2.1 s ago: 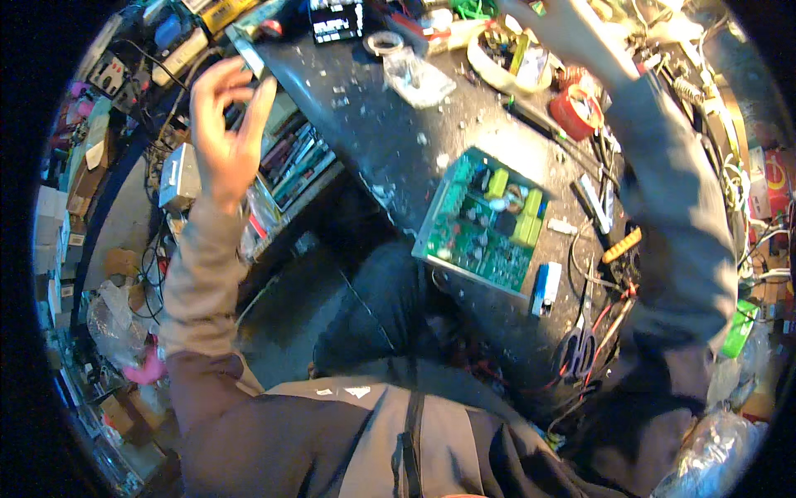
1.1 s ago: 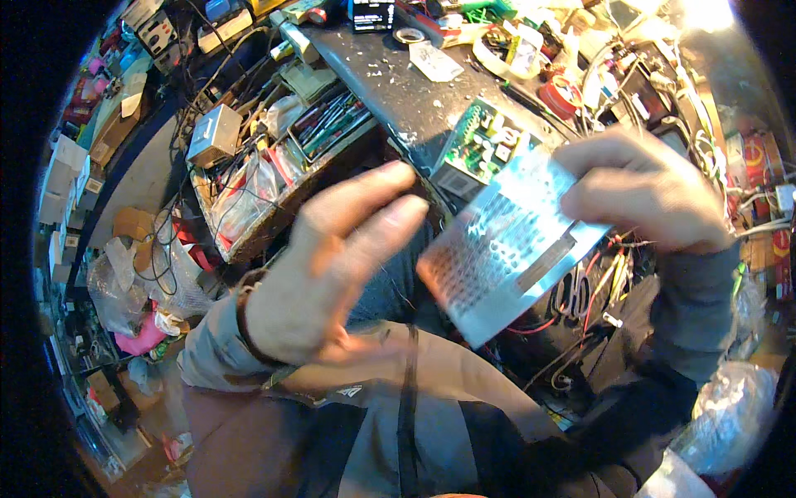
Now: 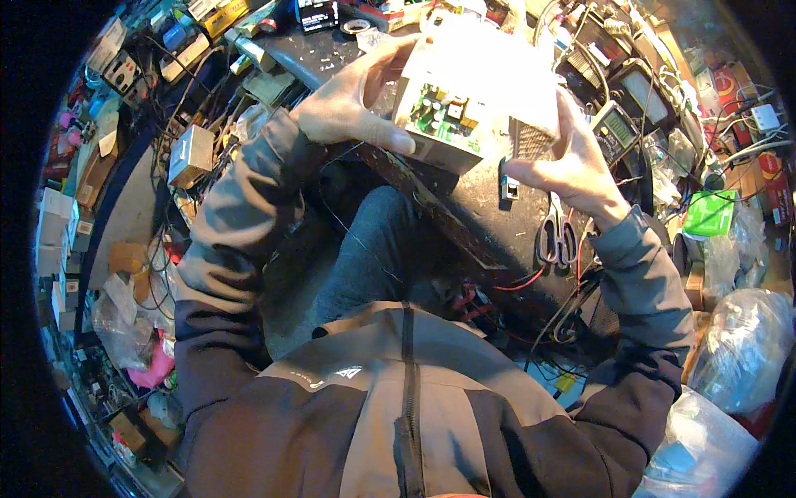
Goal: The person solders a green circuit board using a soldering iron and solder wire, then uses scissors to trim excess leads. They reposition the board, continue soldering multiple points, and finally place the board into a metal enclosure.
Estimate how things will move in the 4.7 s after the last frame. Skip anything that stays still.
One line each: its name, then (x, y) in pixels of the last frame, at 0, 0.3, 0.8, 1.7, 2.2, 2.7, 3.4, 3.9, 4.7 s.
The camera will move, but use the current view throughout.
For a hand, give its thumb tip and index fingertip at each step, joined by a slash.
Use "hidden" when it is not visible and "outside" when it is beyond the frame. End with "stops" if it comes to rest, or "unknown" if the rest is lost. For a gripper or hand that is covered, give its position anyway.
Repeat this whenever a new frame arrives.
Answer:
metal enclosure base with green circuit board: (442, 124) (442, 124) (442, 124) (442, 124) (440, 151) (435, 153) (425, 149) (424, 150) (456, 110)
perforated metal cover: (488, 77) (459, 82) (455, 107) (448, 112) (450, 112) (447, 114) (433, 110) (434, 111) (448, 69)
left hand: (407, 148)/(425, 41) (397, 136)/(422, 50) (390, 147)/(419, 74) (387, 154)/(416, 83) (406, 144)/(424, 65) (403, 139)/(418, 64) (382, 133)/(403, 66) (386, 136)/(407, 65) (409, 167)/(389, 75)
right hand: (506, 172)/(520, 70) (487, 161)/(504, 78) (477, 179)/(490, 95) (473, 183)/(480, 103) (471, 187)/(486, 106) (464, 184)/(480, 108) (465, 179)/(479, 96) (460, 182)/(471, 98) (500, 61)/(471, 105)

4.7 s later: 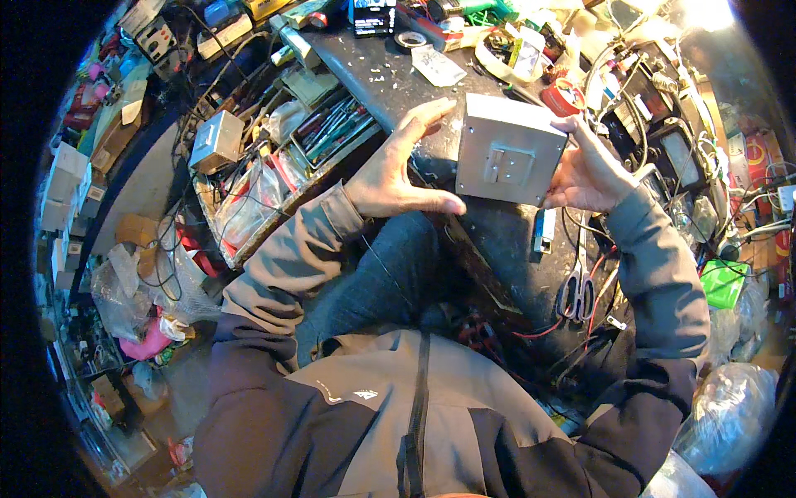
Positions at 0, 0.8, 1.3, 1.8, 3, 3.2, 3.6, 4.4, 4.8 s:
metal enclosure base with green circuit board: (510, 159) (506, 143) stops
perforated metal cover: (507, 112) (464, 135) (459, 140) stops
black screwdriver with green collar: (540, 105) (540, 105) (540, 105) (540, 105) (540, 105) (540, 105) (540, 105) (645, 121) (603, 199)
left hand: (452, 208)/(446, 105) (481, 171)/(459, 146) (361, 169)/(363, 157) (344, 180)/(351, 169) (365, 45)/(393, 36) (376, 85)/(398, 81) (335, 234)/(350, 226) (395, 222)/(414, 224) (432, 196)/(450, 206)
right hand: (560, 114)/(520, 150) (535, 116)/(530, 160) (518, 71)/(533, 87) (388, 85)/(408, 67) (370, 63)/(370, 59) (443, 24)/(443, 25) (578, 131)/(578, 126) (614, 128)/(599, 124) (548, 205)/(538, 192)

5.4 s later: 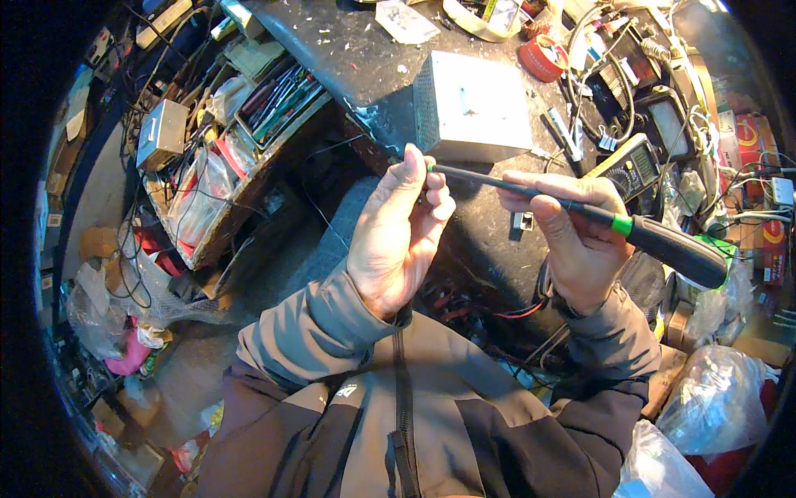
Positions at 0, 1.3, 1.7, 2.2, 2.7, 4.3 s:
black screwdriver with green collar: (612, 222) (581, 50) (537, 18) (557, 8) (550, 20) (634, 70)
small screw: (430, 167) (441, 128) (443, 126) hidden hidden (453, 135)
left hand: (403, 157)/(425, 164) (442, 133)/(431, 133) (440, 135)/(431, 133) (368, 208)/(389, 192) (359, 211)/(382, 221) (416, 143)/(441, 148)
right hand: (533, 202)/(539, 176) (515, 80)/(509, 74) (474, 68)/(476, 52) (483, 76)/(484, 53) (496, 71)/(495, 64) (520, 88)/(515, 75)

